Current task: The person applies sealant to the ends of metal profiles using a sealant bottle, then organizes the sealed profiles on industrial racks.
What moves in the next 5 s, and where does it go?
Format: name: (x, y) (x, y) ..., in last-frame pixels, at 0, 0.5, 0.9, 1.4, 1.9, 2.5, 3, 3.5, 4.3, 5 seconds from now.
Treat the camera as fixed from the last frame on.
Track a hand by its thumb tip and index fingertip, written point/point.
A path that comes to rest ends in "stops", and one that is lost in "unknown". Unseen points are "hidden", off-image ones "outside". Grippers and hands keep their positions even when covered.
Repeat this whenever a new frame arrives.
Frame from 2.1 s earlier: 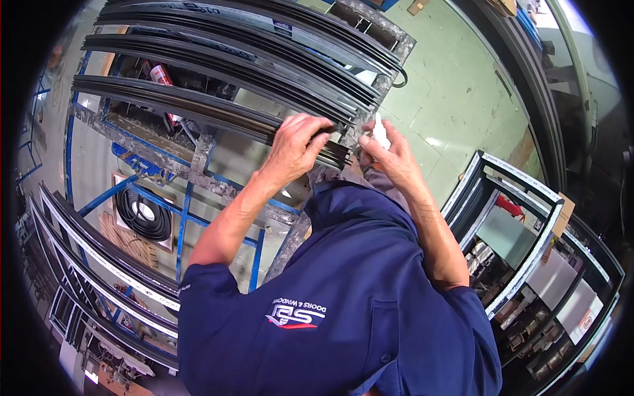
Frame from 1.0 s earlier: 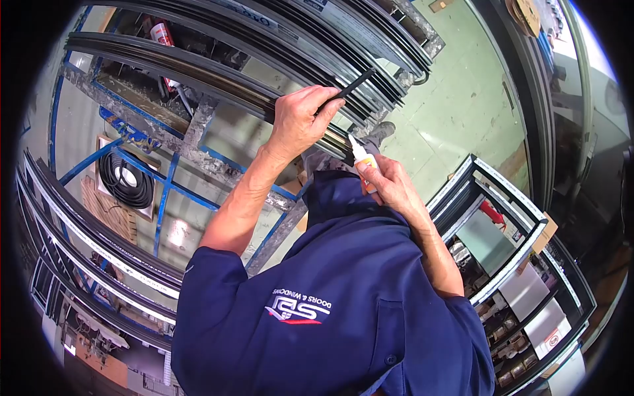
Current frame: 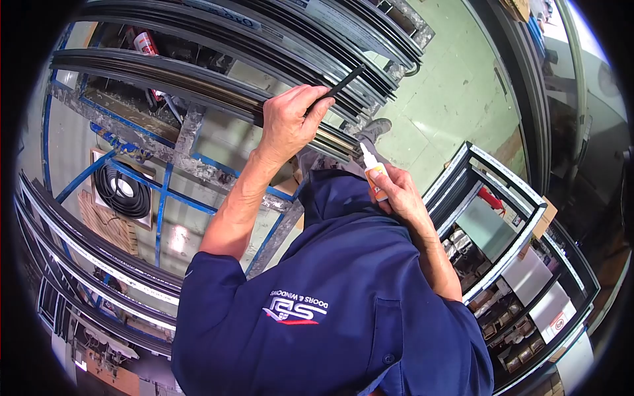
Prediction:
white glue bottle with orange label: (375, 176) (360, 168) (358, 166) (368, 172) (369, 172) (363, 167) (362, 164) (373, 172) (367, 146) (381, 139)
black rubber gasket strip: (337, 88) (337, 88) (338, 87) (339, 88) (339, 89) (339, 87) (340, 88) (340, 89) (342, 102) (342, 105)
right hand: (372, 171)/(372, 186) (356, 162)/(356, 178) (355, 160)/(355, 176) (366, 164)/(364, 181) (368, 166)/(364, 180) (361, 160)/(358, 176) (361, 158)/(356, 172) (373, 166)/(370, 180) (366, 139)/(366, 159) (381, 129)/(370, 143)

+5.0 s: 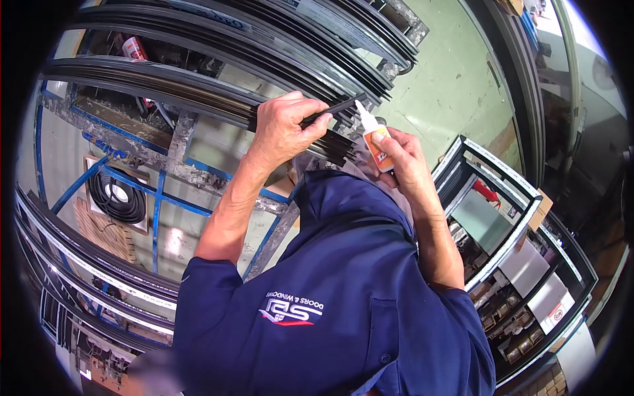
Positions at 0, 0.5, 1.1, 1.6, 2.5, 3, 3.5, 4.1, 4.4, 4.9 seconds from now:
white glue bottle with orange label: (377, 143) (368, 146) (373, 143) (378, 140) (361, 145) (366, 144) (382, 137) (379, 139) (367, 145) (372, 145)
right hand: (377, 133)/(366, 146) (369, 138)/(359, 153) (375, 132)/(364, 147) (379, 130)/(368, 145) (360, 139)/(356, 152) (364, 137)/(363, 154) (382, 129)/(374, 143) (379, 131)/(371, 145) (365, 139)/(362, 153) (370, 138)/(364, 149)

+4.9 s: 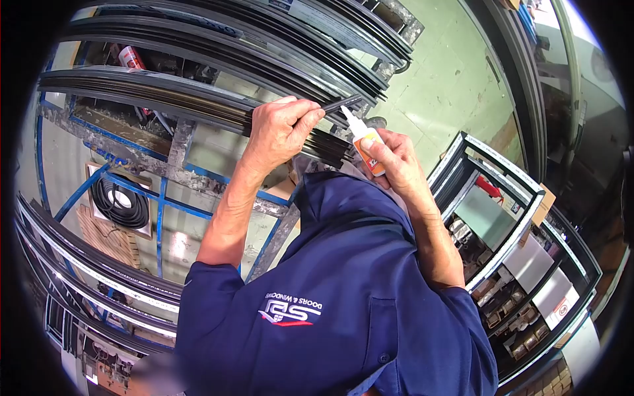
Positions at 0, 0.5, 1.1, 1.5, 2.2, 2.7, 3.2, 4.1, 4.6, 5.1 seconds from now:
white glue bottle with orange label: (367, 147) (388, 144) (398, 152) (373, 142) (368, 143) (362, 147) (363, 149) (352, 151) (347, 149) (346, 148)
black rubber gasket strip: (336, 105) (339, 107) (337, 138) (341, 139) (339, 142) (329, 144) (331, 143) (334, 152) stops
long black metal profile: (187, 95) (187, 95) (187, 95) (187, 95) (185, 102) (173, 103) stops
left hand: (324, 111)/(318, 108) (324, 113)/(319, 109) (321, 142)/(327, 128) (324, 142)/(329, 130) (326, 141)/(293, 127) (321, 143)/(299, 119) (339, 153)/(314, 127) stops
right hand: (363, 140)/(359, 151) (392, 138)/(379, 146) (384, 154)/(382, 146) (353, 148)/(356, 146) (349, 149)/(352, 148) (344, 153)/(348, 149) (344, 154)/(350, 149) (343, 156)/(339, 151) (342, 155)/(332, 149) (339, 154)/(331, 148)

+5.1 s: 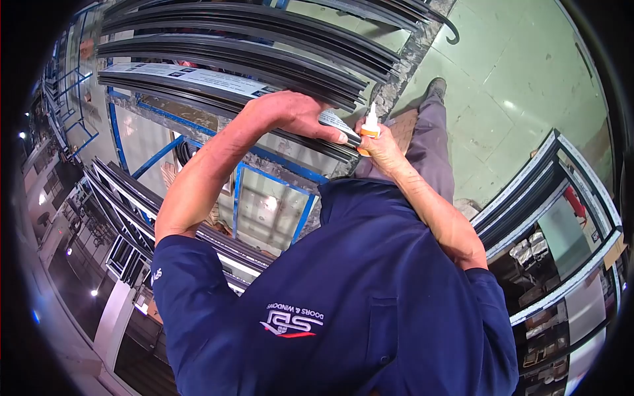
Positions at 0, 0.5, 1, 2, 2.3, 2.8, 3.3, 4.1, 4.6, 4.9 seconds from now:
white glue bottle with orange label: (369, 132) (370, 132) (375, 133) (380, 134) (380, 133) (380, 133) (421, 140) (487, 121) (491, 165) (496, 194)
black rubber gasket strip: (351, 140) (351, 140) (352, 139) (330, 133) (331, 133) (329, 131) (332, 146) hidden hidden hidden
left hand: (344, 143)/(332, 111) (347, 144)/(329, 115) (343, 143)/(333, 113) (310, 132)/(306, 102) (308, 131)/(306, 101) (305, 142)/(303, 101) (331, 171)/(330, 159) (336, 166)/(340, 153) (339, 164)/(338, 158) (347, 170)/(346, 160)
right hand: (356, 139)/(355, 131) (355, 140)/(356, 131) (362, 134)/(361, 129) (351, 143)/(363, 134) (352, 143)/(363, 135) (352, 143)/(362, 135) (398, 142)/(404, 140) (468, 116)/(466, 116) (476, 155)/(474, 154) (484, 183)/(483, 181)

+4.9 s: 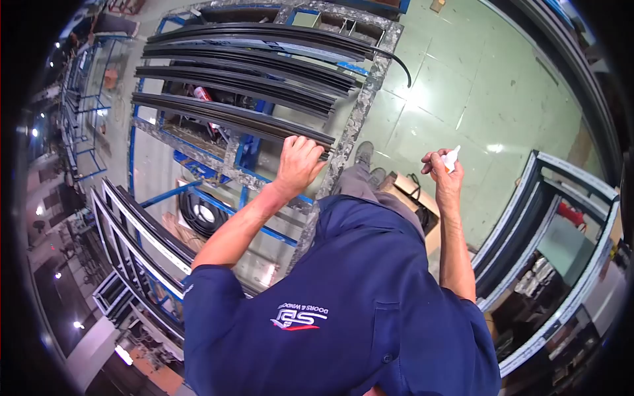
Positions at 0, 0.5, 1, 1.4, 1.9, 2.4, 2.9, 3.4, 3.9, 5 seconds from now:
white glue bottle with orange label: (450, 160) (425, 199) (340, 189) (307, 164) (303, 166) (312, 163) (317, 162) (309, 166) (310, 167) (319, 162)
left hand: (325, 164)/(322, 152) (312, 150)/(306, 143) (296, 147)/(294, 141) (291, 142)/(294, 131) (293, 145)/(297, 135) (291, 148)/(292, 139) stops
right hand: (435, 153)/(435, 154) (414, 204)/(416, 192) (333, 198)/(335, 184) (300, 163)/(313, 175) (295, 162)/(309, 175) (305, 158)/(316, 171) (310, 156)/(320, 168) (301, 161)/(314, 175) (303, 162)/(314, 175) (312, 158)/(321, 170)

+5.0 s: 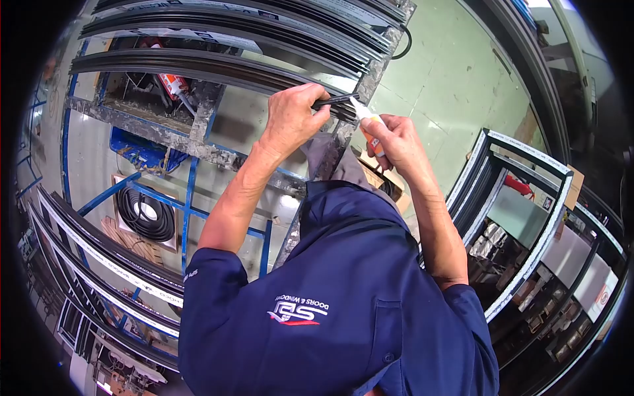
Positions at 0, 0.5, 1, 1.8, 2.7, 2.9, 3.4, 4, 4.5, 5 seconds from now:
white glue bottle with orange label: (371, 127) (373, 127) (366, 129) (353, 120) (364, 115) (361, 116) (360, 115) (379, 113) (356, 139) (353, 135)
black rubber gasket strip: (338, 99) (338, 99) (337, 94) (337, 89) (337, 87) (336, 88) (336, 87) (336, 86) (337, 85) hidden
left hand: (327, 107)/(324, 99) (327, 107)/(325, 99) (325, 103)/(324, 90) (319, 97)/(319, 89) stops
right hand: (366, 120)/(367, 136) (369, 120)/(371, 137) (359, 131)/(361, 143) (348, 126)/(357, 133) (357, 119)/(361, 129) (354, 120)/(359, 130) (354, 118)/(358, 129) (372, 115)/(373, 129) (352, 142)/(356, 153) (348, 138)/(354, 150)

